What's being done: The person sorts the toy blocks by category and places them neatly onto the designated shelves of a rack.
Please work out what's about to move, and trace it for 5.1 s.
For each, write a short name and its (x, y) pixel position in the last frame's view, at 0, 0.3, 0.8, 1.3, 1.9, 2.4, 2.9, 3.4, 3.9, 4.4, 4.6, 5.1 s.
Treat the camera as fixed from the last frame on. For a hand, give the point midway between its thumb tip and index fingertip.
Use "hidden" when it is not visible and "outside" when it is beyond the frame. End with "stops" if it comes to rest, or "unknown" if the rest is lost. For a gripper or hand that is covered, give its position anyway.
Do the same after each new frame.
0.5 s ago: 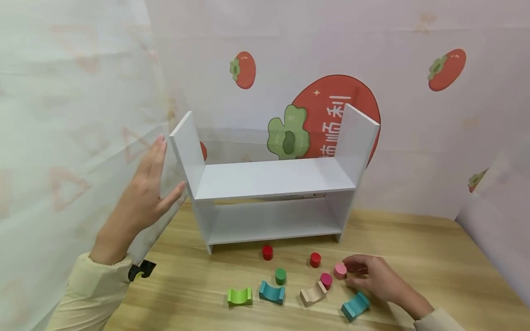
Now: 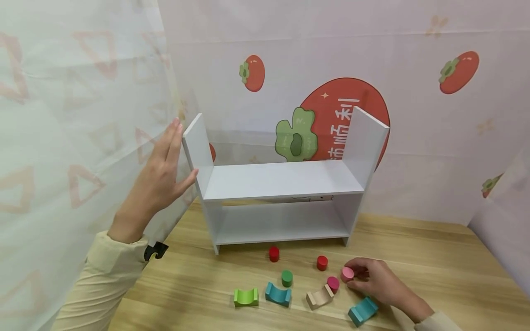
light pink cylinder block: (348, 274) (347, 273) (342, 262) (328, 244) (297, 215) (257, 194) (235, 185) (226, 185) stops
right hand: (346, 281) (344, 279) (339, 267) (326, 248) (295, 219) (254, 200) (232, 191) (222, 190) (222, 189) (241, 187) (248, 193) (266, 223)

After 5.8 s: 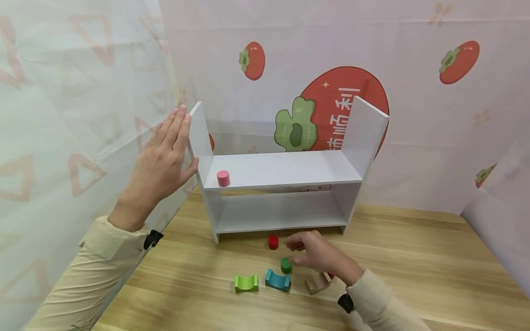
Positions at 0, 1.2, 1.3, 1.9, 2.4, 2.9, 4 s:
green cylinder block: (286, 265) (284, 264) (284, 262) (279, 227) (262, 193) (252, 175) (251, 175)
right hand: (287, 254) (285, 269) (285, 268) (279, 232) (262, 199) (252, 181) (253, 174)

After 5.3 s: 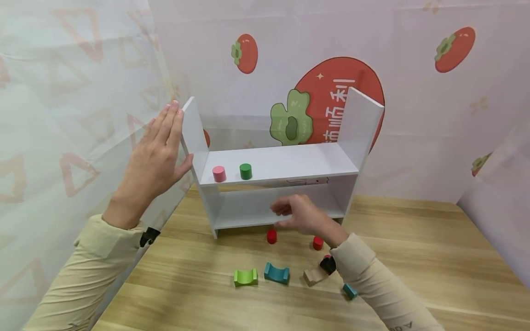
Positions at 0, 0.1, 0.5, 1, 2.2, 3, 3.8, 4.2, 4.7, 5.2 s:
red cylinder block: (272, 236) (272, 236) (272, 236) (273, 236) (279, 228) (285, 183) (275, 167) stops
right hand: (273, 220) (275, 224) (279, 237) (274, 241) (279, 233) (285, 186) (275, 171) (274, 173) (277, 170) (295, 172)

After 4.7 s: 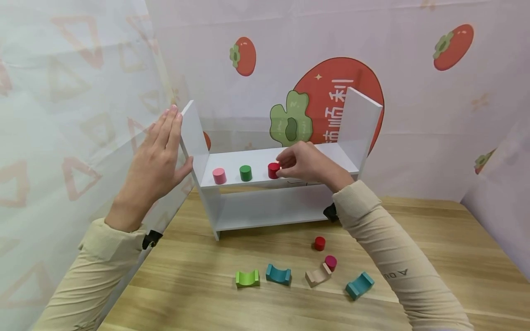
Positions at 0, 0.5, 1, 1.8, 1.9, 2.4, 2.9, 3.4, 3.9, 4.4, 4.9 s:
red cylinder block: (319, 244) (319, 244) (319, 244) (319, 244) (319, 244) (320, 243) (321, 242) (323, 227) (327, 194) (311, 173) (306, 166)
right hand: (277, 170) (294, 173) (315, 204) (325, 243) (325, 244) (321, 248) (321, 246) (325, 232) (328, 200) (314, 177) (306, 170)

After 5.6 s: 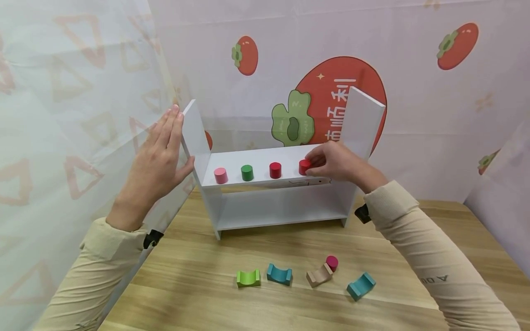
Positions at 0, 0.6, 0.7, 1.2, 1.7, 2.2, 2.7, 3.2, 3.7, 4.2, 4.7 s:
magenta cylinder block: (332, 262) (332, 262) (332, 262) (332, 262) (332, 262) (332, 261) (331, 261) (335, 247) (341, 210) (338, 177) (336, 162)
right hand: (307, 168) (328, 179) (331, 185) (337, 228) (335, 258) (331, 266) (331, 267) (336, 252) (342, 215) (340, 181) (338, 167)

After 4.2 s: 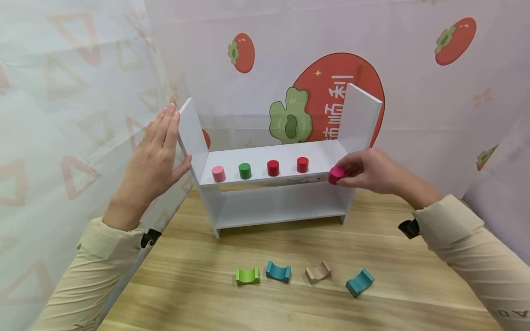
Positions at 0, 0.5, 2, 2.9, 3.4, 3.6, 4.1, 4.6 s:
magenta cylinder block: (336, 175) (334, 160) stops
right hand: (338, 179) (336, 164) (340, 159) (345, 209) (339, 241) (335, 252) (327, 267) (325, 270)

